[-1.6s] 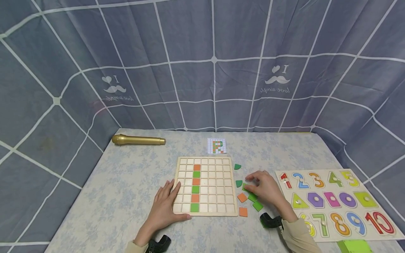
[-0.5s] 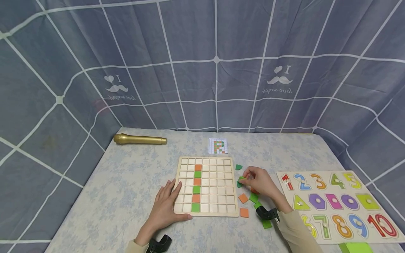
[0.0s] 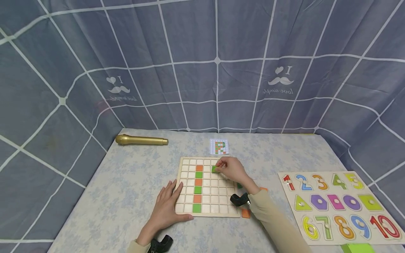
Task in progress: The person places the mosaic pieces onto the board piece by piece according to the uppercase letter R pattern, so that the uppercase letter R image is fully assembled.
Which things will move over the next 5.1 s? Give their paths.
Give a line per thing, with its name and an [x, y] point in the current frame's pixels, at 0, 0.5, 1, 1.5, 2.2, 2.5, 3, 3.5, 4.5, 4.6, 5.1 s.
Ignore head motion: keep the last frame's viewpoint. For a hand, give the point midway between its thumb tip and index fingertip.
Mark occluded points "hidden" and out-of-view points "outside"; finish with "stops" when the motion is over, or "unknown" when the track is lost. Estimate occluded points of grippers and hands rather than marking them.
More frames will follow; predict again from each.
light green square tile: [215, 169] [207, 168] stops
orange square tile: hidden [256, 190] [256, 190] [256, 190] [256, 190] [256, 190] [256, 190] [255, 189] [243, 178] [237, 174] [216, 169]
right hand: [214, 169] [205, 167] [206, 168] [206, 168] [239, 170] [248, 174] [251, 184] [252, 189] [240, 179] [234, 177] [213, 168]

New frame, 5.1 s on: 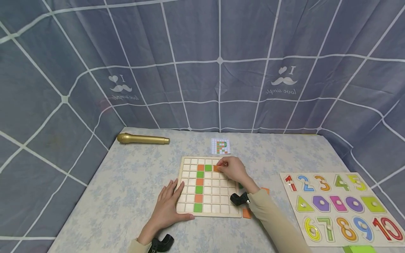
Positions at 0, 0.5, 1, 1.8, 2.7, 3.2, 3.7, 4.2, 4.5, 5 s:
dark green quarter-circle tile: [242, 167] [242, 167] [242, 167] hidden [240, 167] [240, 167] [241, 167] [241, 165] [233, 163] [222, 167]
right hand: [215, 168] [214, 167] [213, 168] [229, 161] [240, 168] [240, 169] [240, 167] [238, 166] [231, 164] [221, 168]

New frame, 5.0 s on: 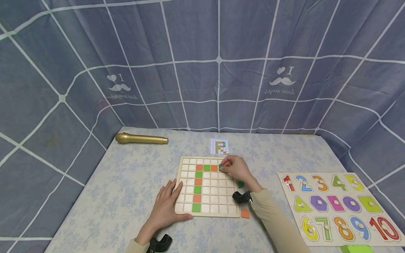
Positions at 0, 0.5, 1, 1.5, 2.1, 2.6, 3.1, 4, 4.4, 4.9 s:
light green square tile: hidden hidden hidden hidden [255, 199] [255, 199] [255, 199] [255, 196] [254, 195] [239, 180]
right hand: [219, 167] [218, 169] [220, 170] [223, 168] [246, 168] [253, 179] [252, 191] [251, 198] [250, 197] [237, 182]

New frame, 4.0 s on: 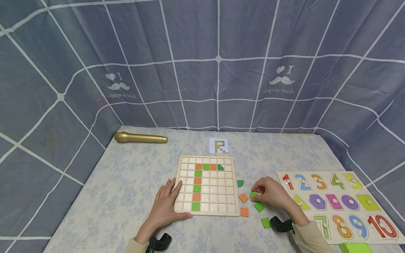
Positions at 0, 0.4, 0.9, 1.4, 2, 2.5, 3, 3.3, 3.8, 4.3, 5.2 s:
light green square tile: [254, 195] [253, 194] [239, 179] [222, 174] stops
right hand: [250, 197] [249, 196] [236, 181] [220, 174] [219, 174] [218, 174] [221, 173] [229, 171] [237, 175] [238, 181] [240, 186]

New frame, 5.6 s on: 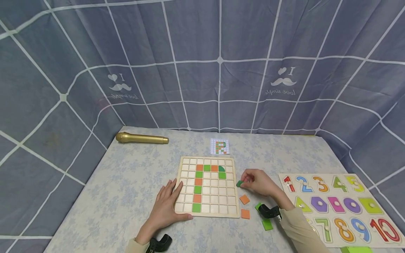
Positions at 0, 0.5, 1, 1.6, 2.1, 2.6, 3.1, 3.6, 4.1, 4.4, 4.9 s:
dark green quarter-circle tile: [239, 183] [225, 182] stops
right hand: [239, 185] [224, 182] [220, 182] [220, 183] [225, 185] [238, 189] [240, 193] [241, 197] [241, 200] [242, 202] [244, 203]

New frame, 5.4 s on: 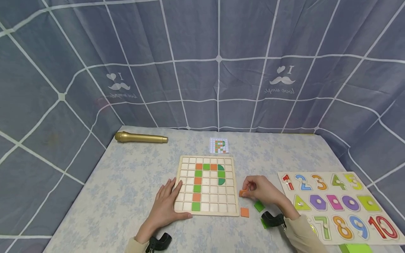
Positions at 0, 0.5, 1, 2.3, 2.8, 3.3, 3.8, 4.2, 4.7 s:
orange square tile: [244, 193] [218, 181] [214, 181] stops
right hand: [240, 194] [217, 182] [210, 179] [218, 181] [241, 187] [251, 196] [252, 202] [253, 205] [254, 207]

